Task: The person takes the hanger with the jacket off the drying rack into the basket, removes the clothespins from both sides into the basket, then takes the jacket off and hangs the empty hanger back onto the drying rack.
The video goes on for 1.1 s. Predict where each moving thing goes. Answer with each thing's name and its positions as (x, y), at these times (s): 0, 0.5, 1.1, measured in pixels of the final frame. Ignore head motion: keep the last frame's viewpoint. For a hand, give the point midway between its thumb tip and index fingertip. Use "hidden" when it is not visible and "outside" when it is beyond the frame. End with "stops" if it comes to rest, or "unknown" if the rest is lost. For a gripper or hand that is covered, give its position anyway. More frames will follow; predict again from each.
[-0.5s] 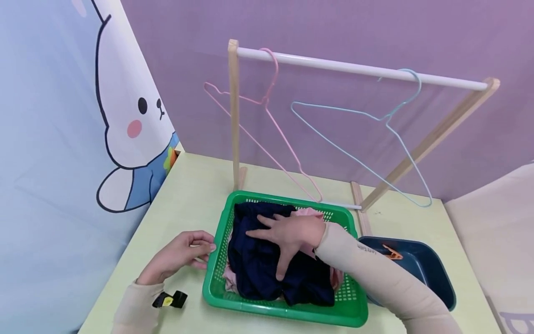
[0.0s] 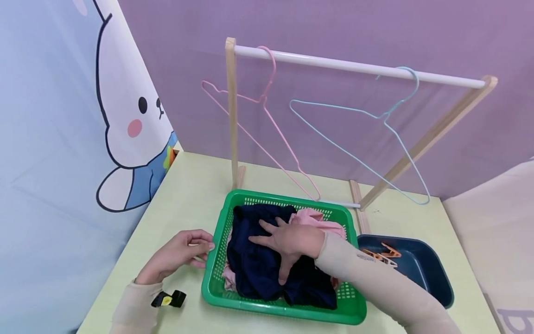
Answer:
right hand: (262, 261) (285, 245) unknown

